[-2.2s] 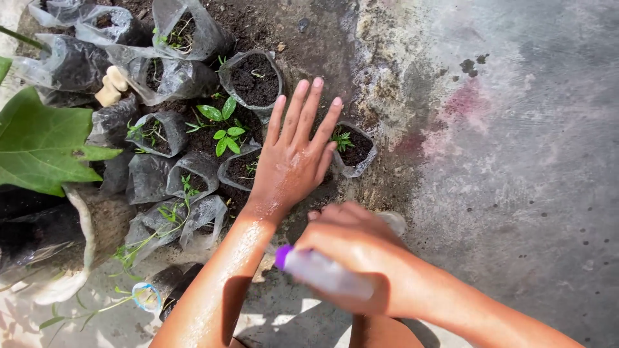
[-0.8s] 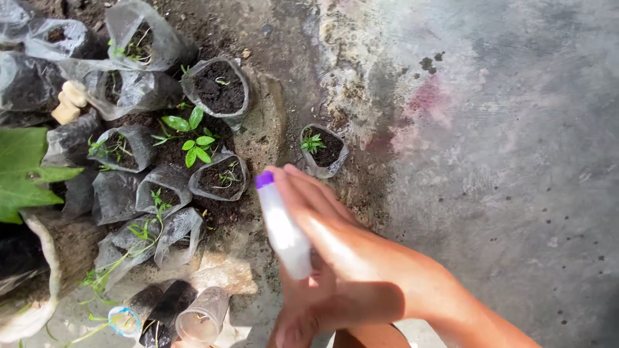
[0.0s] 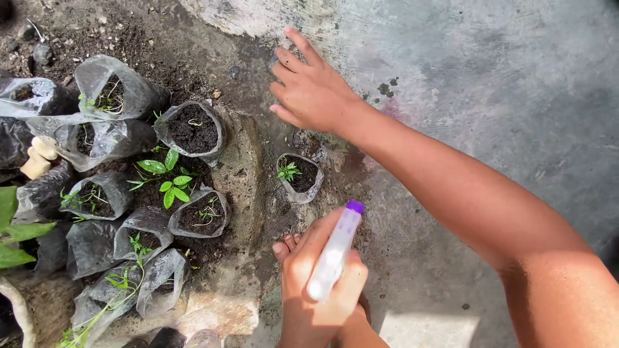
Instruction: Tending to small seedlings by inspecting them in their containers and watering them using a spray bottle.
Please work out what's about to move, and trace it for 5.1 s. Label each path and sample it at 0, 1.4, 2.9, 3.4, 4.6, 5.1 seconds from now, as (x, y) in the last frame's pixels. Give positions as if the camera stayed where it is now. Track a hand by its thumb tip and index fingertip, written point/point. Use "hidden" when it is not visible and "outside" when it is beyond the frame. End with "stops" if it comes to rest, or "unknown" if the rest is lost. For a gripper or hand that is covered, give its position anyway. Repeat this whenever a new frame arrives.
clear spray bottle with purple nozzle: (334, 253) (394, 302) (388, 313) (428, 326) (295, 269) (279, 306)
left hand: (353, 257)/(350, 213) (422, 299)/(400, 252) (414, 323)/(406, 273) outside/(476, 336) (321, 251)/(305, 233) (295, 279)/(280, 277)
right hand: (271, 108)/(288, 89) (288, 114)/(299, 98) (284, 126)/(288, 108) (299, 122)/(302, 104) (285, 162)/(290, 145) (304, 189)/(286, 186)

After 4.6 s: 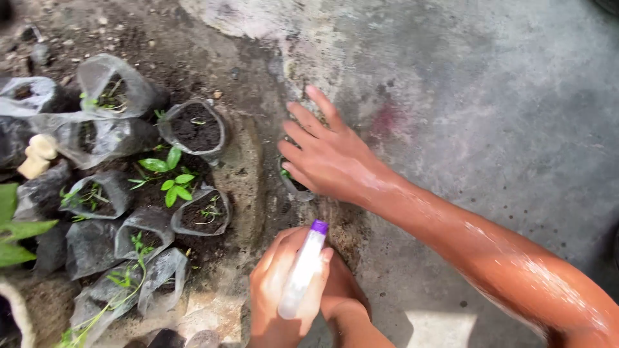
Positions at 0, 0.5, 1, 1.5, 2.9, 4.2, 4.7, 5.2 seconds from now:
clear spray bottle with purple nozzle: (303, 271) (288, 307) (245, 338) (261, 332) stops
plastic bag with a single narrow-leaved seedling: (295, 181) (295, 181) (295, 181) (277, 178) (228, 185) (232, 181) stops
left hand: (327, 252)/(312, 235) (299, 282)/(285, 281) (269, 343)/(232, 319) outside (164, 270)/(155, 256) outside outside outside
right hand: (287, 166)/(292, 149) (308, 192)/(289, 190) (309, 194)/(293, 179) (299, 197)/(290, 192) (243, 210)/(235, 185) (165, 152)/(146, 135) (325, 119)/(326, 119) (361, 96)/(360, 97)

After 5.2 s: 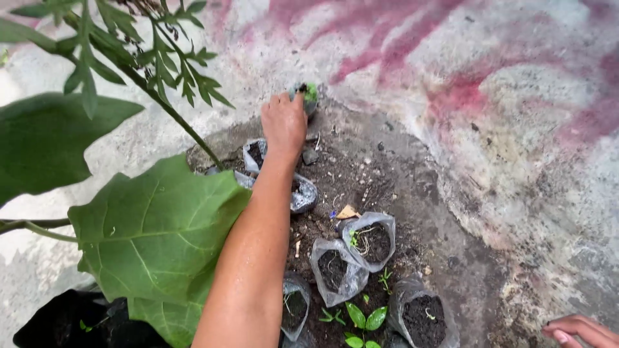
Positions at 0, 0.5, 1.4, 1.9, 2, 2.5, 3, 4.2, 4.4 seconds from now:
plastic bag with a cluster of tiny green sprouts: (305, 99) (330, 105) outside outside outside outside outside outside outside
left hand: (299, 109)/(298, 94) (328, 82)/(322, 82) outside outside outside outside outside outside outside
right hand: (555, 323)/(551, 321) (542, 314)/(532, 303) outside outside outside outside outside outside outside

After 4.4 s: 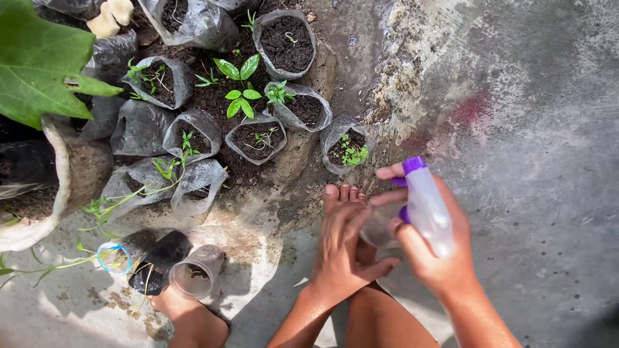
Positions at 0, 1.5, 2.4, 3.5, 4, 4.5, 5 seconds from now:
clear spray bottle with purple nozzle: (411, 211) (366, 197) (363, 198) (357, 202) (356, 200) stops
left hand: (393, 256)/(366, 209) (394, 251)/(355, 191) (393, 248)/(360, 192) (392, 242)/(373, 197) stops
right hand: (396, 214)/(401, 172) (350, 190)/(371, 156) (347, 193)/(372, 160) (344, 198)/(379, 160) (345, 196)/(384, 155) (341, 195)/(382, 154) (340, 196)/(376, 158)

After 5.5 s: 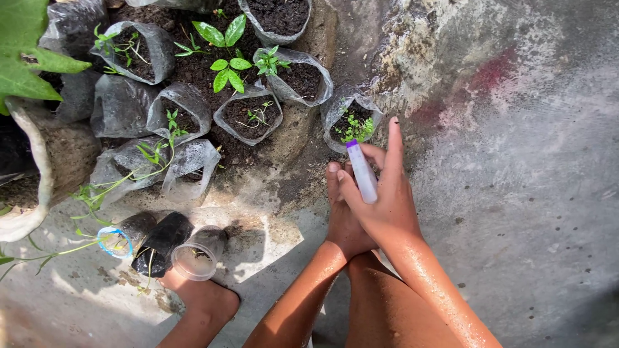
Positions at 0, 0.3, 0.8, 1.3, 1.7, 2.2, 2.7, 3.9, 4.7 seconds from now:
clear spray bottle with purple nozzle: (362, 174) (371, 178) (372, 181) (372, 179) (372, 180) (372, 177) (375, 177) (487, 189) (462, 189)
plastic bag with a cluster of tiny green sprouts: (351, 121) (351, 121) (351, 121) (351, 121) (351, 121) (351, 121) (351, 121) (366, 119) (357, 124)
left hand: (400, 217)/(383, 172) (401, 222)/(380, 173) (401, 223)/(379, 174) (399, 223)/(378, 174) (402, 223)/(386, 177) (403, 221)/(389, 177) (405, 226)/(387, 175) (347, 131)/(337, 136) (367, 203)/(366, 198)
right hand: (346, 174)/(393, 125) (352, 169)/(384, 133) (354, 172)/(389, 133) (354, 173)/(391, 132) (349, 175)/(394, 128) (353, 171)/(399, 126) (353, 170)/(393, 132) (418, 199)/(505, 153) (379, 126)/(376, 133)

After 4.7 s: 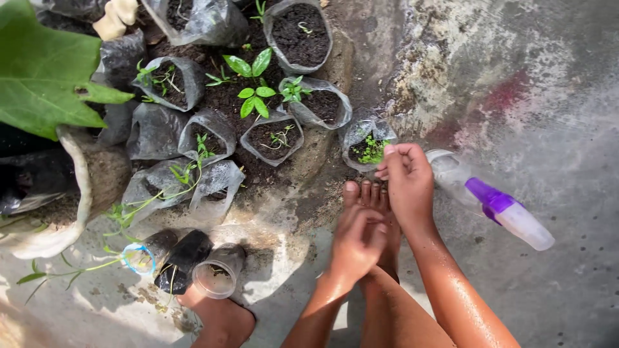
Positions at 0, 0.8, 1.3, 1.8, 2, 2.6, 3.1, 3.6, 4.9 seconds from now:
plastic bag with a cluster of tiny green sprouts: (368, 145) (367, 130) (403, 77) outside outside outside outside outside outside
left hand: (375, 219)/(373, 215) (400, 230)/(394, 208) (397, 225)/(395, 203) (409, 222)/(404, 196) (384, 187)/(400, 181) (377, 180)/(391, 170) (415, 182)/(407, 174) (425, 173)/(414, 163) (425, 209)/(417, 204)
right hand: (388, 149)/(385, 155) (394, 125)/(386, 140) (444, 76)/(425, 103) outside outside outside outside outside outside

